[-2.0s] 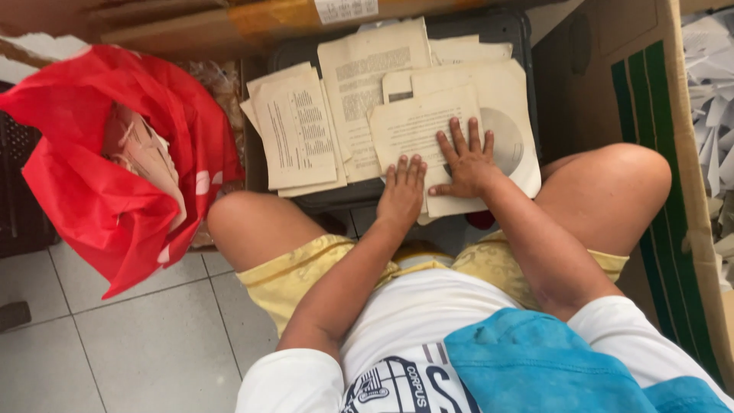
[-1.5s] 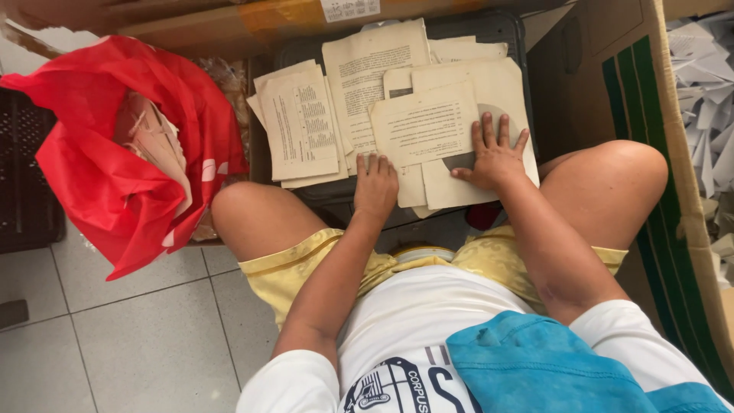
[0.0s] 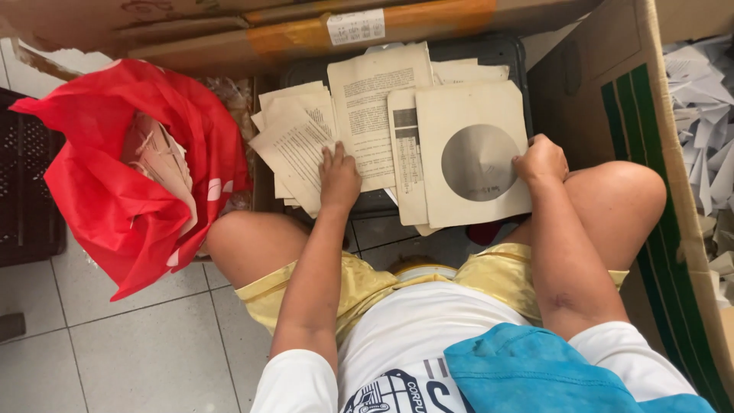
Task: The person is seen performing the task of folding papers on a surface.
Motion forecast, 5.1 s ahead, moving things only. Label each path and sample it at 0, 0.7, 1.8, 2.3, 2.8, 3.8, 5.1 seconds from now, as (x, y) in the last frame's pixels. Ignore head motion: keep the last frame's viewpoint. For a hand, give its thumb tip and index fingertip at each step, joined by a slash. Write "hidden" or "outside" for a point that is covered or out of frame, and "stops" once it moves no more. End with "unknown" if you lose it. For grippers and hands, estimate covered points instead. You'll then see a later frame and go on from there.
sheet with gray circle picture: (475, 154) (447, 121) (436, 145) (441, 122) (398, 138) (257, 149) (487, 176)
yellowed page with short paragraph: hidden hidden (441, 163) (454, 142) (443, 118) (457, 128) (462, 105)
yellowed page with printed form: hidden hidden (476, 136) (499, 135) hidden hidden hidden
left hand: (352, 170)/(350, 166) (453, 147)/(449, 146) (432, 154)/(424, 140) (453, 150)/(434, 138) (405, 155)/(397, 161) (233, 164)/(226, 157) (396, 130)/(410, 138)
right hand: (515, 156)/(530, 143) (450, 174)/(458, 153) (491, 148)/(494, 131) (434, 177)/(460, 131) (447, 156)/(438, 130) (435, 170)/(438, 144) (512, 129)/(516, 130)

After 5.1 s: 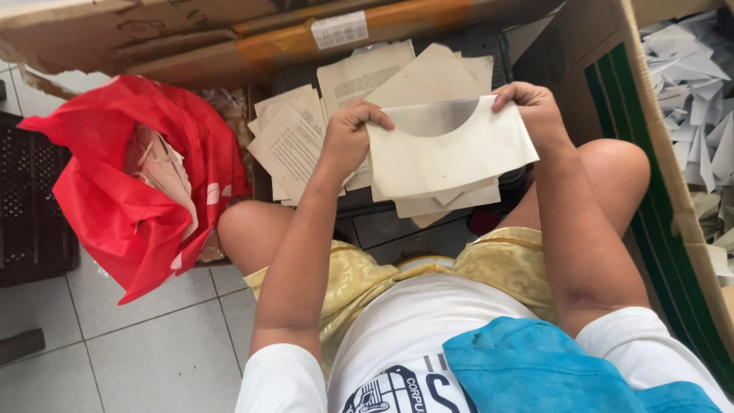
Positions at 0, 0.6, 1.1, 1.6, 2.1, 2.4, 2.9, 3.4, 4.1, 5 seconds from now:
sheet with gray circle picture: (450, 147) (445, 114) (455, 115) (450, 107) (438, 140) (437, 162) (428, 167) (425, 167) (432, 171) (431, 177)
left hand: (380, 121)/(393, 127) (389, 150)/(386, 146) (395, 169)/(407, 154) (416, 164)/(394, 113) (408, 131)/(401, 131) (418, 144)/(407, 142) (386, 133)/(375, 128) (370, 137)/(368, 145) (374, 152)/(373, 169) (384, 153)/(379, 168)
right hand: (492, 113)/(496, 114) (498, 109)/(485, 122) (490, 115)/(489, 106) (471, 126)/(481, 136) (457, 145)/(460, 138) (447, 153)/(454, 150) (453, 144)/(464, 145) (467, 136)/(470, 135) (468, 130)/(480, 132) (456, 146)/(473, 149)

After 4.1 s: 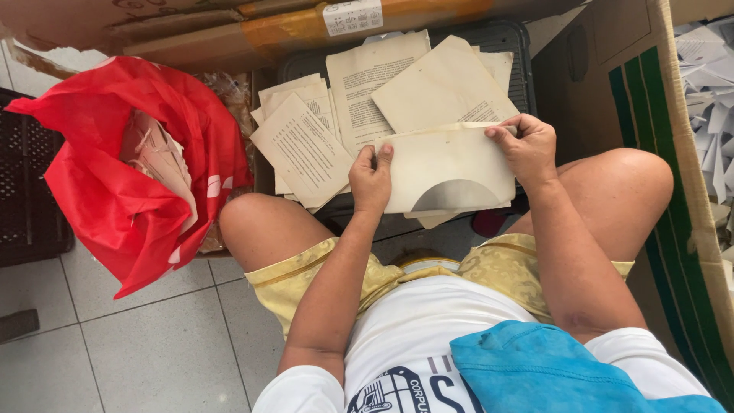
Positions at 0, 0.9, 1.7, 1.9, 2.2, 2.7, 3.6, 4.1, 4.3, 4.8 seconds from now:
sheet with gray circle picture: (445, 169) (440, 171) (433, 170) (435, 169) (438, 168) (436, 169) (429, 172) (429, 173) (432, 174) (441, 192)
left hand: (385, 146)/(383, 164) (394, 147)/(387, 162) (394, 144)/(389, 159) (393, 144)/(389, 157) (393, 144)/(388, 158) (387, 147)/(380, 150) (404, 195)/(408, 186) (412, 195)/(410, 200) (407, 191)/(403, 197) (426, 166)/(424, 172)
right hand: (486, 128)/(498, 130) (468, 142)/(486, 147) (449, 157)/(446, 156) (438, 170)/(424, 158) (422, 182)/(417, 158) (419, 190)/(415, 159) (414, 195)/(419, 151) (416, 186)/(418, 153) (430, 186)/(433, 153) (436, 170)/(435, 160)

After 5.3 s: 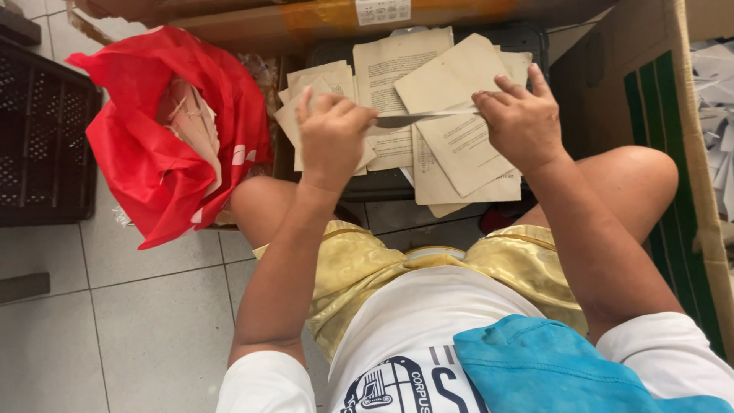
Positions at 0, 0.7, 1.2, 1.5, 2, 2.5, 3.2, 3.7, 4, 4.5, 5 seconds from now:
sheet with gray circle picture: (422, 116) (272, 131) (308, 132) stops
yellowed page with short paragraph: (461, 103) (463, 123) (465, 125) (460, 116) (446, 110) (446, 112) (425, 113) (310, 50) (323, 64) (404, 84) (440, 134)
yellowed page with printed form: hidden hidden hidden hidden hidden hidden (453, 144) (444, 137) (439, 150) (442, 193) (442, 193)
left hand: (378, 116)/(375, 116) (337, 145)/(340, 143) (355, 158)/(357, 149) (389, 162)/(376, 137) (471, 167)/(473, 139) (450, 150)/(451, 136) (382, 111)/(386, 128) (208, 41)/(218, 55) (194, 54)/(198, 50) (454, 155)/(447, 161) (429, 149)/(438, 154)
right hand: (480, 102)/(476, 99) (530, 133)/(530, 106) (515, 146)/(539, 132) (521, 134)/(532, 123) (501, 133)/(508, 107) (482, 135)/(491, 110) (438, 168)/(456, 127) (436, 189)/(441, 146) (436, 190)/(438, 144) (479, 154)/(533, 95) (474, 176)/(462, 174)

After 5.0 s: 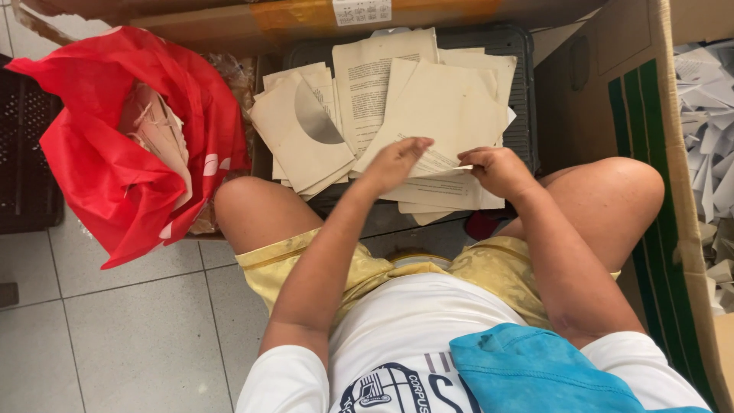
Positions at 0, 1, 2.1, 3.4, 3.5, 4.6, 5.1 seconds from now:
yellowed page with short paragraph: (436, 124) (447, 119) (456, 107) (445, 117) stops
left hand: (427, 139)/(436, 144) (400, 164)/(400, 163) (408, 152)/(402, 153) (404, 160)/(393, 164) (402, 161)/(392, 166) (402, 157)/(393, 161) (400, 153)/(382, 144)
right hand: (471, 167)/(459, 165) (493, 141)/(500, 146) (491, 134)/(503, 132) (483, 147)/(493, 142) stops

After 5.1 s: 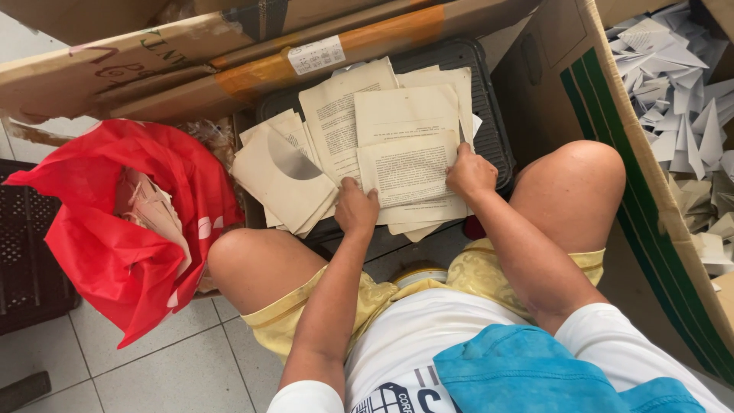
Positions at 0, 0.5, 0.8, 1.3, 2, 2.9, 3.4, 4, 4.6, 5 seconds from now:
yellowed page with short paragraph: (408, 147) (409, 144) (409, 140) (408, 139) (405, 139) (407, 134) (413, 119) (440, 158) (452, 177) (453, 179)
left hand: (372, 191)/(354, 185) (390, 187)/(394, 178) (391, 186)/(393, 179) (388, 180)/(392, 174) (396, 199)/(392, 171) (391, 191)/(398, 171) (370, 148)/(345, 121) (415, 172)/(408, 173) (420, 155)/(418, 163) (421, 152)/(423, 159)
right hand: (448, 168)/(461, 156) (449, 166)/(440, 143) (409, 208)/(397, 175) (422, 222)/(408, 182) (416, 210)/(407, 182) (415, 195)/(406, 175) (440, 145)/(439, 135) (469, 175)/(469, 148) (470, 155)/(484, 132) (476, 155)/(491, 136)

